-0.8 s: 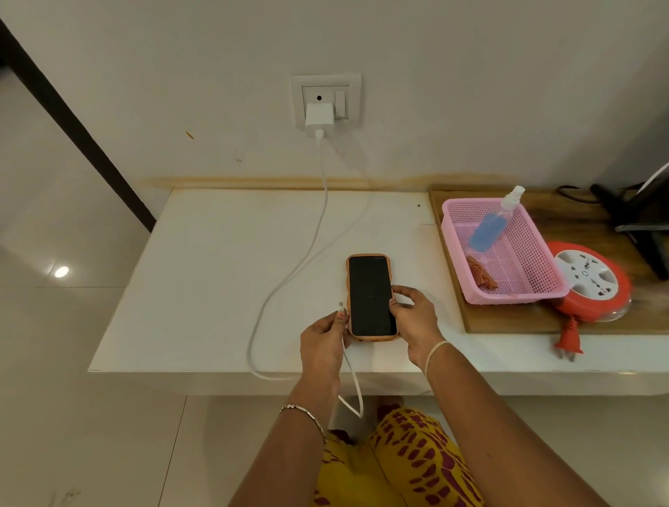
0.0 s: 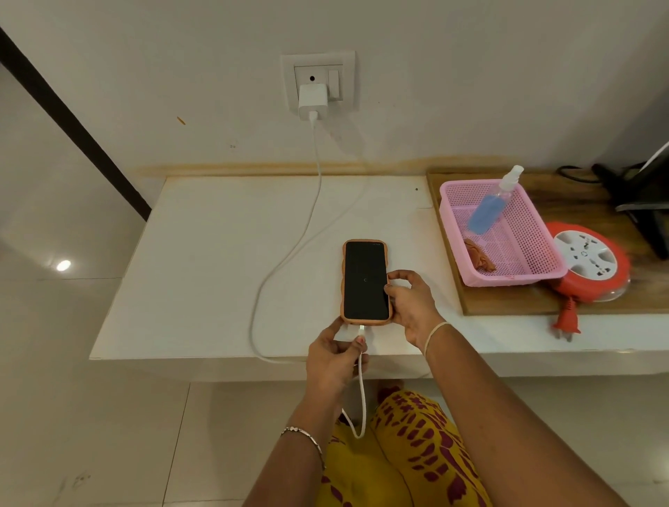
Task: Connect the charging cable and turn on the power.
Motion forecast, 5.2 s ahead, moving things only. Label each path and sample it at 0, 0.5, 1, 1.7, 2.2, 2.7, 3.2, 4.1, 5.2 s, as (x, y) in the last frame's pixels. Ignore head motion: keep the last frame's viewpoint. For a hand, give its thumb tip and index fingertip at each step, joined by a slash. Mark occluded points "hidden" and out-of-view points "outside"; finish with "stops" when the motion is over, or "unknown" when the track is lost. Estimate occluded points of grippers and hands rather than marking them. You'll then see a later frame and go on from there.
phone in orange case: (366, 282) (365, 282) (366, 282) (366, 283) (365, 284) (366, 283) (365, 282) (366, 280) (365, 243)
white charging cable: (362, 332) (365, 333) (366, 332) (366, 334) (363, 334) (363, 333) (363, 332) (365, 329) (368, 285)
left hand: (363, 339)/(343, 319) (367, 334)/(336, 307) (369, 334)/(339, 308) (367, 335)/(334, 307) (364, 337)/(335, 311) (365, 336)/(337, 312) (364, 333)/(343, 321) (367, 327)/(343, 322) (373, 281)/(353, 268)
right hand: (390, 287)/(388, 274) (390, 287)/(387, 274) (389, 288)/(387, 273) (389, 290)/(389, 275) (389, 291)/(389, 277) (389, 291)/(389, 277) (389, 291)/(390, 277) (384, 287)/(387, 280) (386, 261)/(387, 254)

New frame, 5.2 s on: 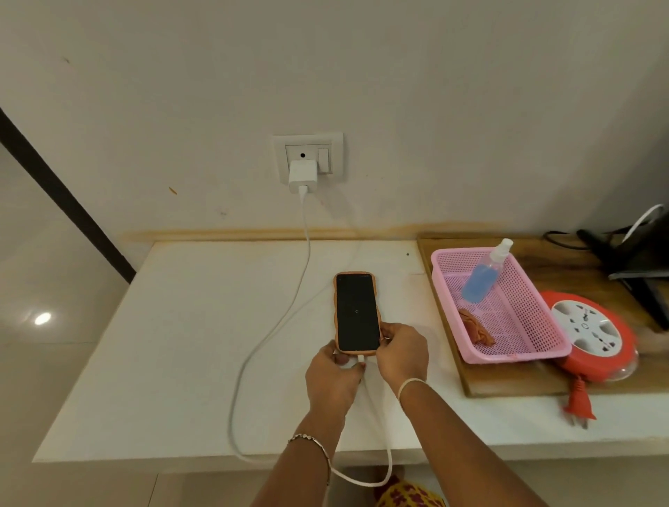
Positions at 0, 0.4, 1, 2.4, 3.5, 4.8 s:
left hand: (365, 358)/(343, 342) (364, 361)/(340, 344) (332, 358)/(317, 332) (338, 358)/(312, 324) (339, 356)/(335, 335) (345, 350)/(334, 337)
right hand: (379, 334)/(379, 325) (383, 335)/(382, 325) (355, 222)/(334, 175) (343, 202)/(324, 163) (384, 337)/(384, 326) (383, 339)/(383, 327)

